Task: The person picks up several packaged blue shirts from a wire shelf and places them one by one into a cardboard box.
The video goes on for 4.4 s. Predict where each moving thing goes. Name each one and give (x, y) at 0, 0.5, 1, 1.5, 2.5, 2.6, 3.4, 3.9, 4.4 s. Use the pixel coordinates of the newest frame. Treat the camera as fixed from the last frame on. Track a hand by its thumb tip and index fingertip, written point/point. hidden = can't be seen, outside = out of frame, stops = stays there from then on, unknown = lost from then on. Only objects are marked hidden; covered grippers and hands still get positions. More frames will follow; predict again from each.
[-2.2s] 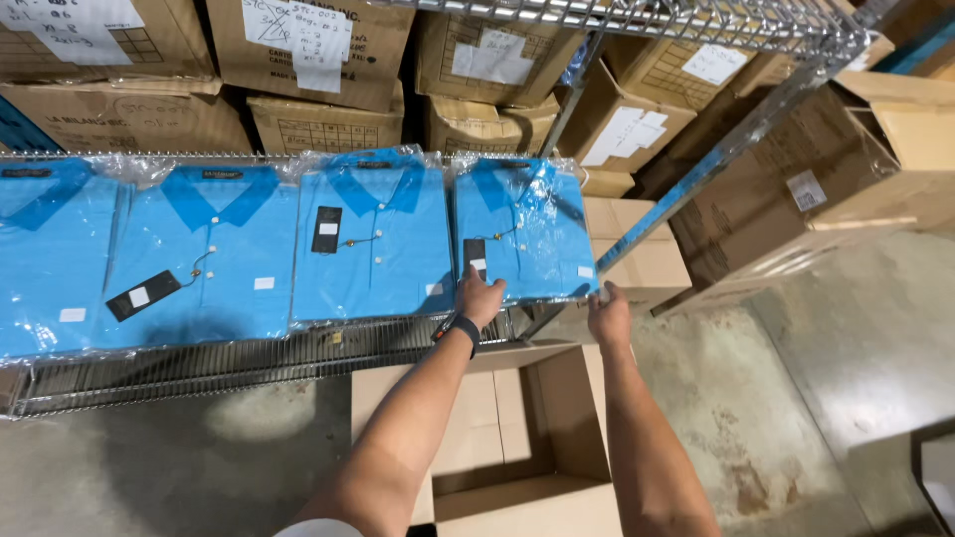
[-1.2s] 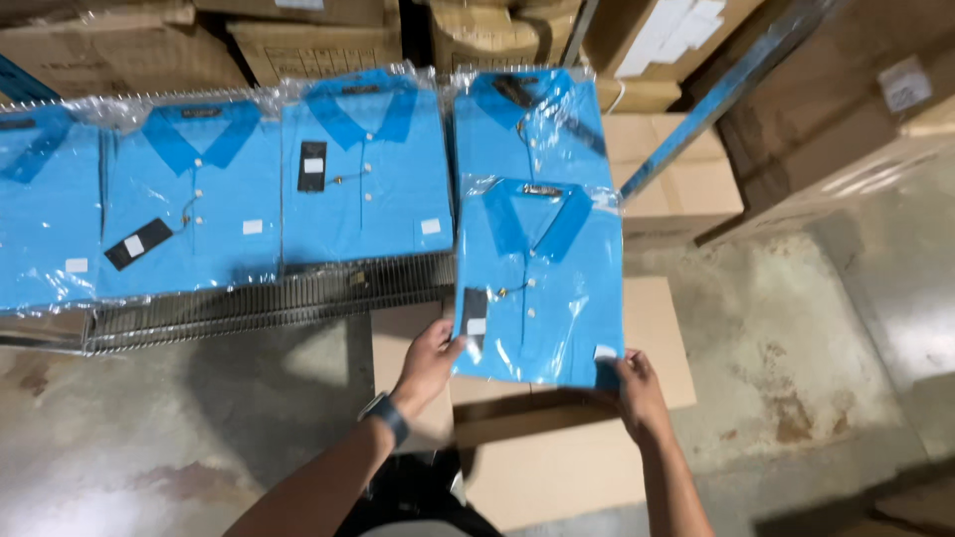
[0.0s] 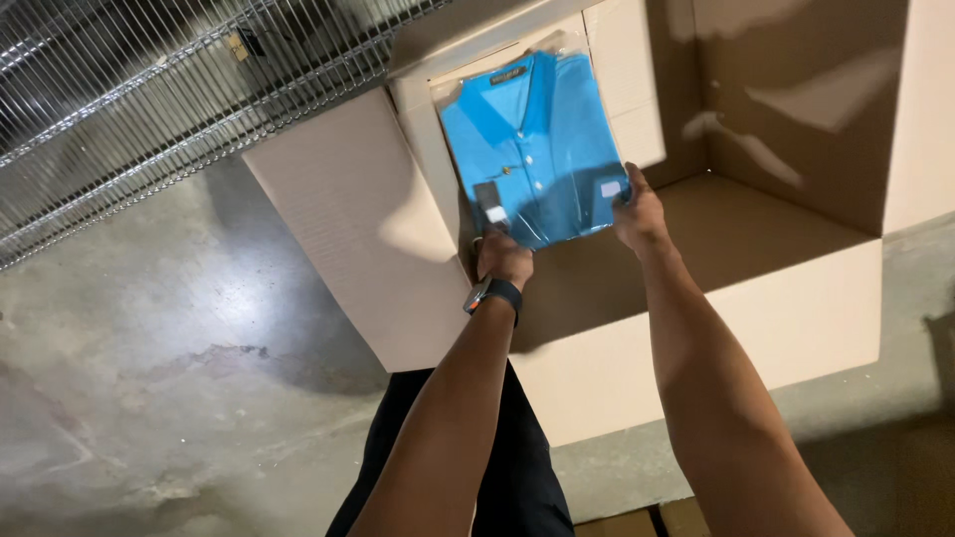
packaged blue polo shirt: (533, 146) (458, 163) (458, 163) (458, 163) (458, 163) (458, 163) hidden hidden hidden
packaged blue polo shirt: hidden hidden hidden hidden (580, 245) (571, 213) (462, 192) stops
left hand: (519, 251)/(505, 242) (504, 297)/(507, 279) (386, 341)/(397, 328) (415, 416)/(433, 397) (497, 279)/(491, 258) (497, 261)/(495, 245) (417, 335)/(430, 312) (321, 439)/(363, 402) (215, 279)/(317, 126)
right hand: (622, 200)/(627, 168) (668, 47)/(668, 34) unknown

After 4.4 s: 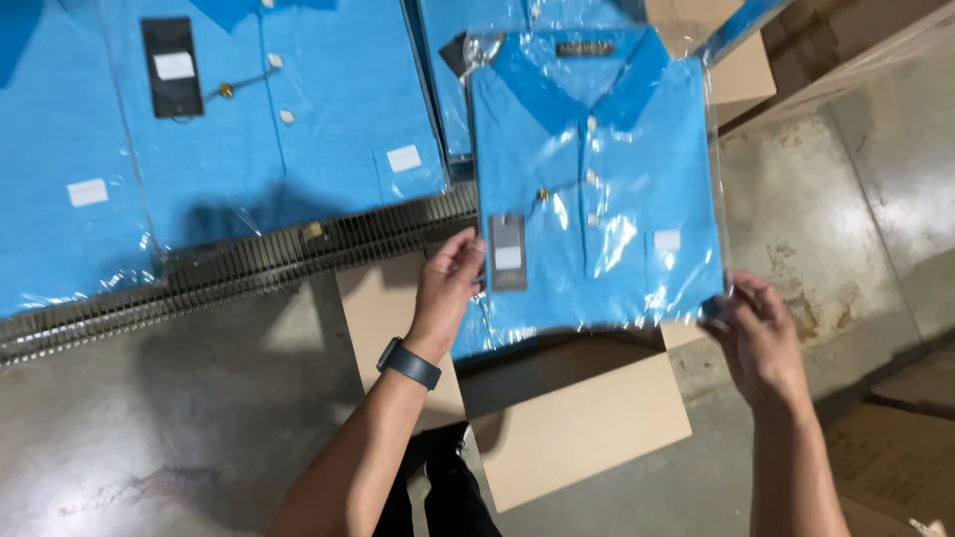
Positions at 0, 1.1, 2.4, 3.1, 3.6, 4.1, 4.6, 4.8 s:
packaged blue polo shirt: (594, 182) (477, 291) (477, 291) (477, 291) hidden hidden hidden hidden
packaged blue polo shirt: (451, 52) hidden (580, 182) (532, 362) (478, 293) stops
packaged blue polo shirt: hidden hidden (495, 35) (495, 35) (495, 35) (495, 35) (589, 133) (572, 213)
left hand: (478, 246)/(481, 235) (469, 381)/(467, 385) (486, 249)/(494, 239) (480, 376)/(469, 363) (451, 378)/(450, 369) (460, 359)/(463, 350) (445, 268)/(457, 266) (477, 249)/(468, 241)
right hand: (722, 292)/(729, 274) (565, 364)/(562, 352) (727, 281)/(719, 267) (610, 382)/(611, 373) (567, 341)/(571, 331) (662, 91)/(680, 97) (731, 243)/(729, 255) (668, 298)/(669, 287)

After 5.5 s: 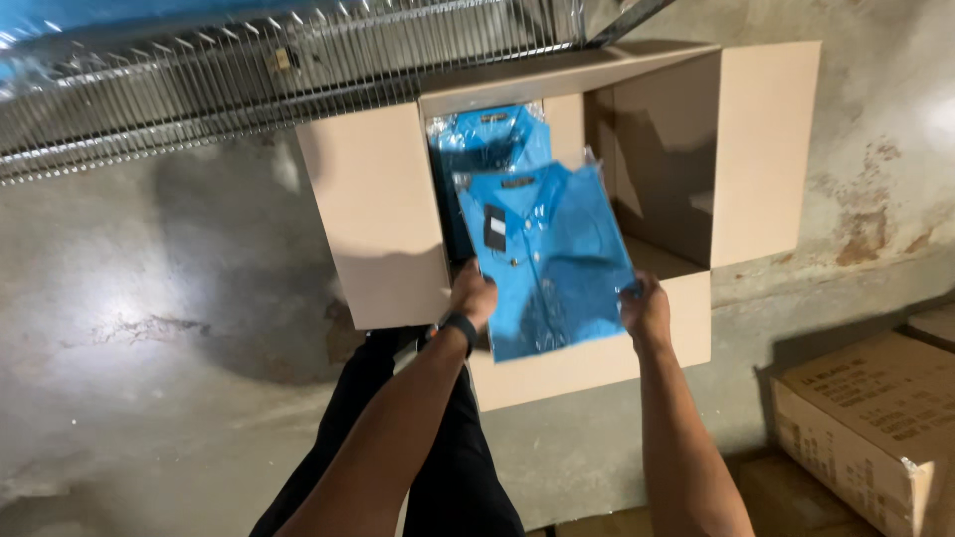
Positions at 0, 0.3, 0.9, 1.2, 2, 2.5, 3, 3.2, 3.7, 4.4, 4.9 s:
packaged blue polo shirt: (546, 257) (495, 173) (495, 173) (495, 173) (495, 173) hidden hidden hidden hidden hidden hidden
packaged blue polo shirt: outside outside outside outside (566, 318) (500, 185) (500, 185) (500, 185) (500, 185) (500, 185) hidden
packaged blue polo shirt: hidden hidden hidden hidden outside outside outside outside outside (552, 265) (493, 162)
left hand: (490, 279)/(478, 262) (459, 294)/(456, 281) (420, 307)/(431, 289) (435, 296)/(449, 289) (500, 285)/(485, 270) (459, 241)/(459, 233) (457, 226)/(453, 201) (453, 216)/(454, 191) (467, 148)/(469, 131) (479, 250)/(478, 239) (466, 240)/(464, 225)
right hand: (624, 293)/(629, 275) (605, 249)/(612, 223) outside outside (656, 345)/(658, 323) (605, 245)/(604, 223) outside outside (899, 131)/(883, 144) (625, 297)/(633, 281) (599, 233)/(608, 216)

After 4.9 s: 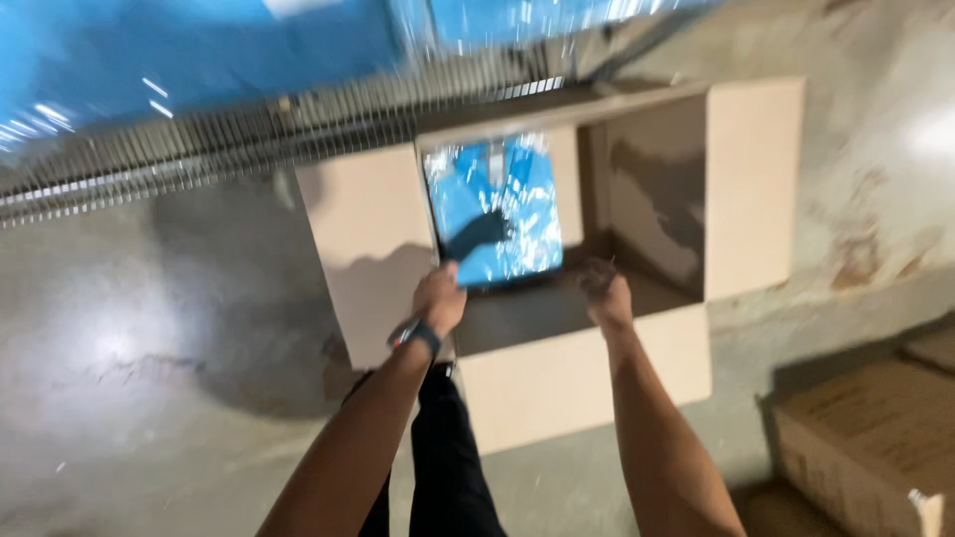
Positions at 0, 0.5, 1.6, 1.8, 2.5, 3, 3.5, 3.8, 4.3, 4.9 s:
packaged blue polo shirt: (537, 18) outside (585, 328) (558, 340) (459, 266) (459, 266) (459, 266) (459, 266) (459, 266) hidden
packaged blue polo shirt: hidden hidden (579, 59) (579, 59) (579, 59) outside (676, 176) (592, 336) (534, 272) (472, 281)
left hand: (456, 285)/(454, 269) (448, 304)/(452, 286) (486, 313)/(485, 303) (487, 319)/(484, 313) (455, 327)/(460, 317) (423, 336)/(435, 326) (454, 256)/(460, 218) (490, 317)/(486, 300) (466, 300)/(451, 289) (418, 332)/(424, 318)
right hand: (585, 275)/(594, 258) outside (707, 397)/(701, 370) (657, 364)/(656, 344) (674, 177)/(669, 172) outside (791, 304)/(831, 287) (691, 414)/(692, 384) (622, 338)/(634, 316) outside

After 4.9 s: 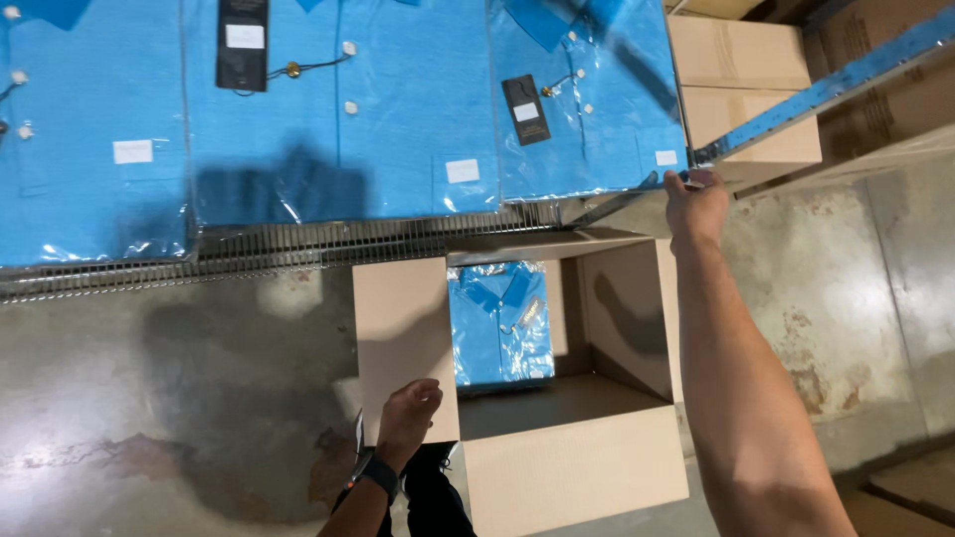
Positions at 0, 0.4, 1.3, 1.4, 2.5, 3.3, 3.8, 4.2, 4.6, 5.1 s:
packaged blue polo shirt: (588, 92) (594, 98) (570, 384) (541, 429) (493, 320) (493, 320) (493, 320) hidden hidden hidden
packaged blue polo shirt: hidden hidden (575, 173) (575, 173) (595, 82) (614, 333) (546, 406) (501, 320) stops
left hand: (437, 390)/(439, 383) (463, 400)/(468, 399) (504, 368)/(492, 351) (496, 398)/(478, 384) (422, 430)/(425, 408) (517, 365)/(510, 347) (488, 407)/(480, 395) (460, 400)/(457, 395) (329, 503)/(330, 496) (156, 463)/(174, 441)
right hand: (672, 166)/(687, 171) (667, 167)/(690, 172) (659, 466)/(665, 439) (630, 479)/(633, 454) (671, 153)/(684, 164) (707, 443)/(719, 422) (617, 439)/(623, 423) (569, 423)/(572, 413) unknown

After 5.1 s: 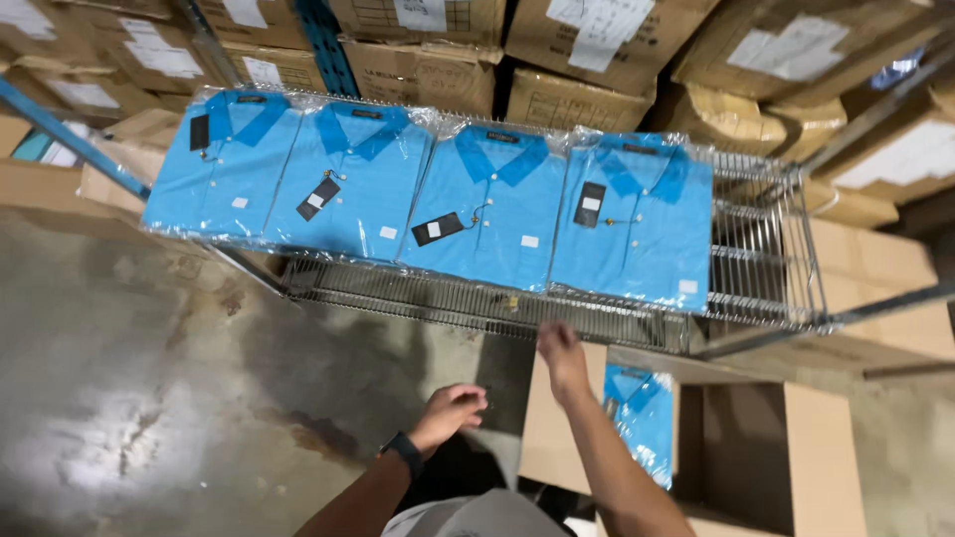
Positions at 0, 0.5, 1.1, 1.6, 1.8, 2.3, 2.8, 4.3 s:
packaged blue polo shirt: (485, 206) (490, 204) (485, 327) (647, 475) (676, 485) (642, 411) stops
packaged blue polo shirt: hidden hidden (490, 216) (490, 216) (490, 216) (490, 216) (490, 216) (510, 368)
left hand: (481, 402)/(482, 396) (415, 324)/(421, 325) (412, 353)/(423, 341) (598, 508)/(592, 473) (638, 498)/(631, 467) (554, 462)/(547, 463) (448, 425)/(447, 429) (442, 397)/(445, 377)
right hand: (544, 329)/(545, 333) (521, 248)/(541, 256) (561, 394)/(576, 367) outside outside (676, 508)/(678, 496) (527, 296)/(541, 298) (578, 432)/(588, 421)

